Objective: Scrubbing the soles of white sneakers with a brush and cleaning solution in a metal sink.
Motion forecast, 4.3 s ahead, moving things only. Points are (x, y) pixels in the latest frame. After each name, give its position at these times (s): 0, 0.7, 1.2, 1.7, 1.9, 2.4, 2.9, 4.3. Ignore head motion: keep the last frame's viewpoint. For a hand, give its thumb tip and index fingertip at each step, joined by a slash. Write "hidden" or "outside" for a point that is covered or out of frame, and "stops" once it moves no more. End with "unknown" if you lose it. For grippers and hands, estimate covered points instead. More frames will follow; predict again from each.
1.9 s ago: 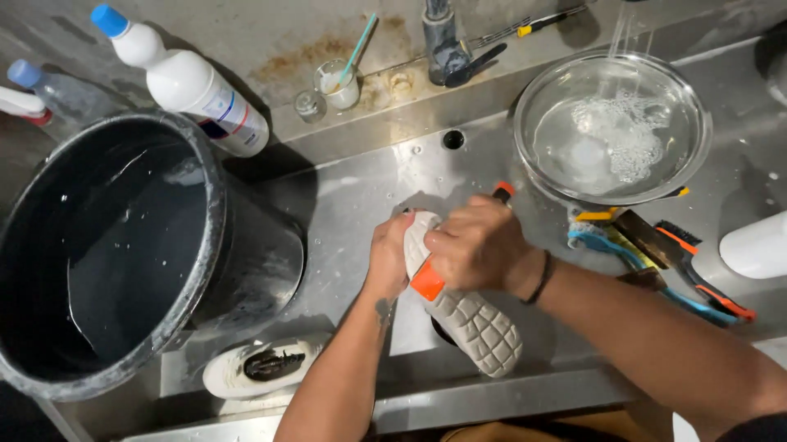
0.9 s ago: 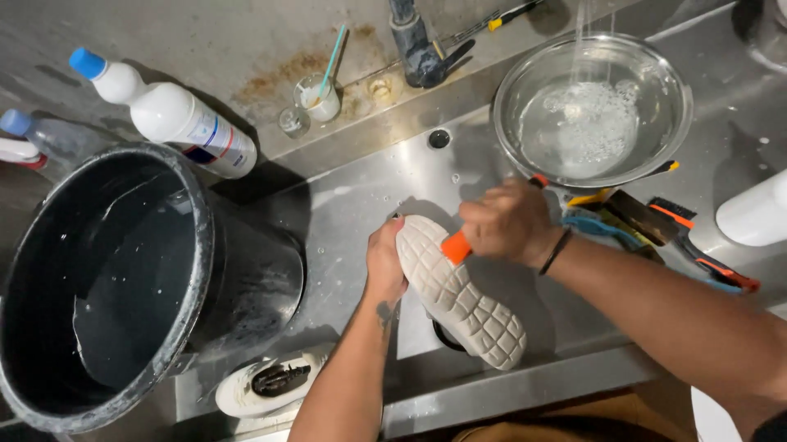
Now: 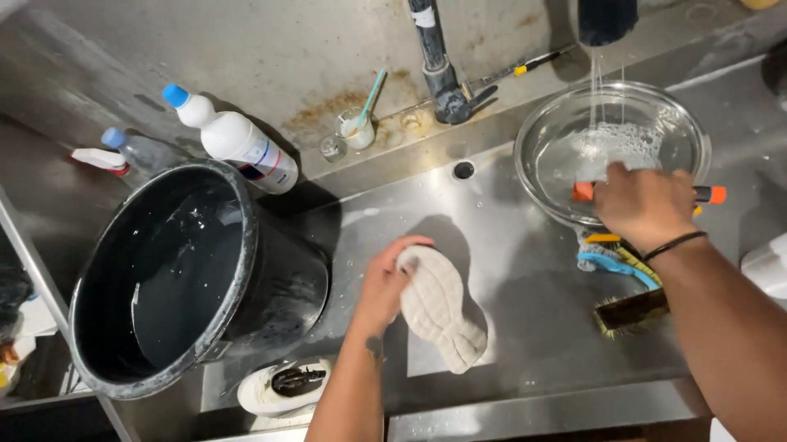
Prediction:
white sneaker: (440, 307) (475, 311) (466, 304) (458, 289) (450, 301) (457, 300) (440, 281) (432, 237)
orange and black scrub brush: (647, 194) (539, 219) (537, 208) (533, 197) (498, 240) (486, 240) (624, 169) (629, 175)
left hand: (419, 265)/(431, 248) (481, 306)/(480, 283) (468, 298)/(462, 271) (470, 295)/(461, 279) (467, 287)/(460, 267) (469, 291)/(460, 280) (444, 295)/(453, 250) (430, 284)/(409, 247)
right hand: (608, 181)/(620, 192) (512, 230)/(513, 234) (501, 207)/(525, 221) (503, 211)/(529, 219) (482, 232)/(499, 238) (477, 225)/(497, 238) (587, 153)/(600, 154) (596, 176)/(609, 156)

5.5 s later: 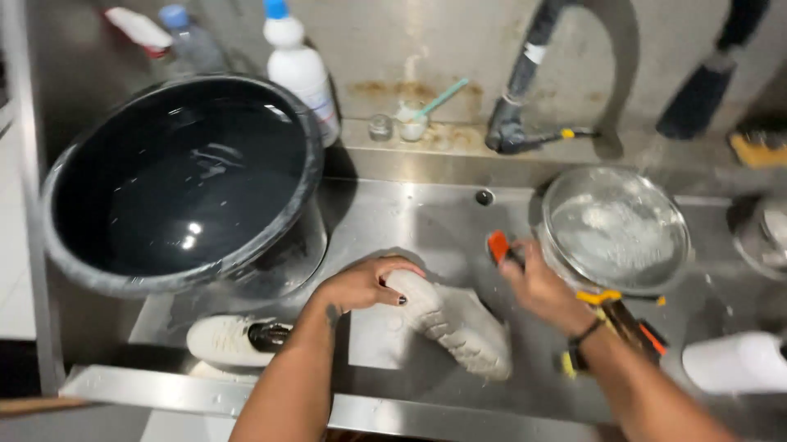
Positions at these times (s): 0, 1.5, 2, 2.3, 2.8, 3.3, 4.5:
white sneaker: (451, 322) (411, 329) (408, 328) (410, 328) (407, 331) (412, 319) (458, 329)
orange and black scrub brush: (519, 268) (466, 260) (466, 260) (465, 260) (474, 269) (486, 261) (538, 263)
left hand: (411, 297)/(426, 265) (430, 326)/(411, 285) (426, 327)/(405, 292) (427, 327)/(408, 290) (423, 332)/(405, 292) (427, 328)/(408, 284) (477, 301)/(471, 252)
right hand: (508, 267)/(514, 254) (457, 251)/(457, 263) (453, 248)/(456, 257) (455, 250)/(459, 261) (459, 252)/(463, 264) (464, 264)/(467, 272) (544, 242)/(541, 265)

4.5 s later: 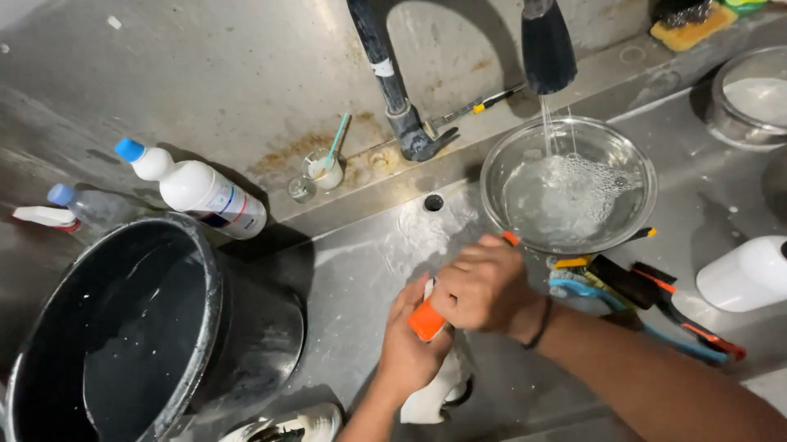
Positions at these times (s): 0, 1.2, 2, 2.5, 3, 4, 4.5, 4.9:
white sneaker: (435, 366) (436, 334) (373, 324) (383, 320) (388, 310) (415, 301) (414, 300) (411, 293)
orange and black scrub brush: (465, 282) (530, 215) (398, 331) (391, 305) (439, 325) (468, 277) (457, 294) (462, 307)
left hand: (444, 329)/(422, 280) (442, 323)/(405, 270) (305, 288)/(330, 279) (324, 280)/(341, 282) (325, 279)/(344, 283) (417, 343)/(388, 297) (409, 341)/(396, 307) (411, 338)/(399, 302)
right hand: (461, 259)/(470, 282) (507, 213)/(509, 216) (394, 331)/(385, 315) (387, 308)/(375, 277) (429, 326)/(407, 300) (474, 256)/(460, 239) (447, 305)/(438, 287) (443, 305)/(441, 294)

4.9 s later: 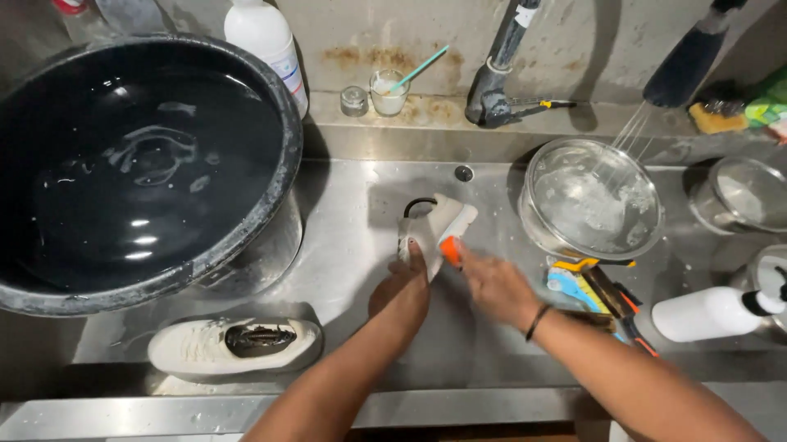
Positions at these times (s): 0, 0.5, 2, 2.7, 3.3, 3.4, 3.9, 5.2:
white sneaker: (428, 243) (426, 241) (389, 281) (365, 279) (380, 283) (388, 286) (418, 285) (415, 279)
orange and black scrub brush: (475, 271) (467, 261) (468, 254) (469, 244) (478, 256) (493, 251) (605, 225) (474, 326)
left hand: (411, 286)/(414, 248) (416, 285)/(408, 245) (375, 333)/(392, 293) (343, 319)/(367, 283) (359, 334)/(365, 277) (375, 345)/(367, 279) (438, 276)/(408, 217) (444, 276)/(423, 233)
right hand: (460, 264)/(455, 254) (466, 259)/(462, 233) (460, 245)/(469, 256) (457, 228)/(470, 242) (478, 234)/(477, 250) (497, 232)/(490, 245) (585, 203)/(587, 232) (468, 318)/(476, 323)

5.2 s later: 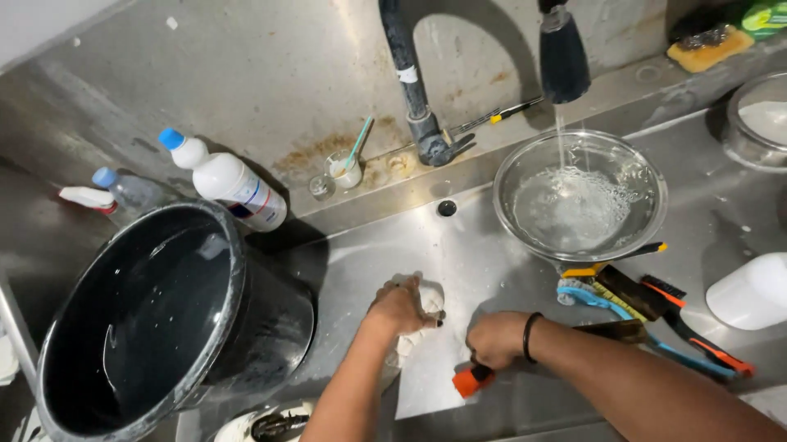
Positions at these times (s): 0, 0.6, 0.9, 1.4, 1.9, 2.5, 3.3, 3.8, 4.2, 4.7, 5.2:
white sneaker: (413, 329) (422, 320) (422, 320) (422, 320) (406, 334) (403, 336) (315, 295) (317, 317) (404, 331) (376, 315) (364, 306)
orange and black scrub brush: (492, 361) (497, 363) (497, 363) (497, 363) (498, 360) (587, 233) (350, 378) stops
left hand: (441, 318)/(417, 278) (470, 249)/(466, 226) (457, 248)/(455, 220) (461, 248)/(463, 226) (443, 323)/(407, 271) (418, 330)/(403, 276) (316, 296)/(259, 273) (320, 321)/(281, 279) (403, 366)/(405, 308) (384, 332)/(353, 287) (384, 312)/(352, 270)
right hand: (484, 353)/(495, 356) (506, 196)/(500, 196) (548, 198)/(542, 187) (499, 239)/(483, 233) (501, 360)/(495, 354) (564, 215)/(578, 239) (441, 381)/(440, 381) (361, 300)/(352, 289) (352, 289)/(345, 278) (341, 270)/(326, 250) (409, 276)/(401, 251)

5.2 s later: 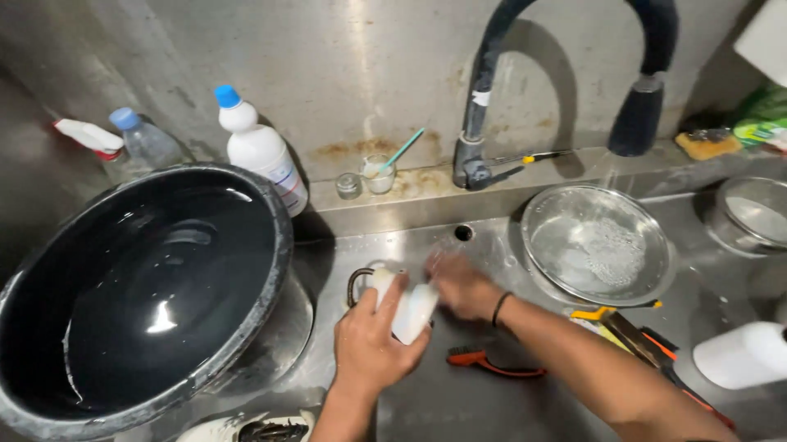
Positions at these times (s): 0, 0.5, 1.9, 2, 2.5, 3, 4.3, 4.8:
white sneaker: (396, 313) (398, 314) (430, 303) (444, 316) (472, 326) (475, 328) (471, 327) (415, 307)
orange and black scrub brush: (494, 366) (494, 366) (675, 267) (688, 273) (717, 269) (726, 256) (721, 244) (577, 339)
left hand: (426, 322)/(404, 272) (421, 329)/(406, 276) (444, 306)/(412, 259) (458, 308)/(426, 259) (489, 336)/(466, 282) (501, 329)/(476, 283) (495, 364)/(492, 308) (440, 328)/(431, 274)
right hand: (430, 291)/(421, 265) (444, 260)/(443, 237) (615, 265)/(602, 261) (604, 254)/(604, 268) (537, 275)/(551, 294) (548, 283)/(569, 304) (546, 288)/(562, 301) (515, 341)/(505, 344)

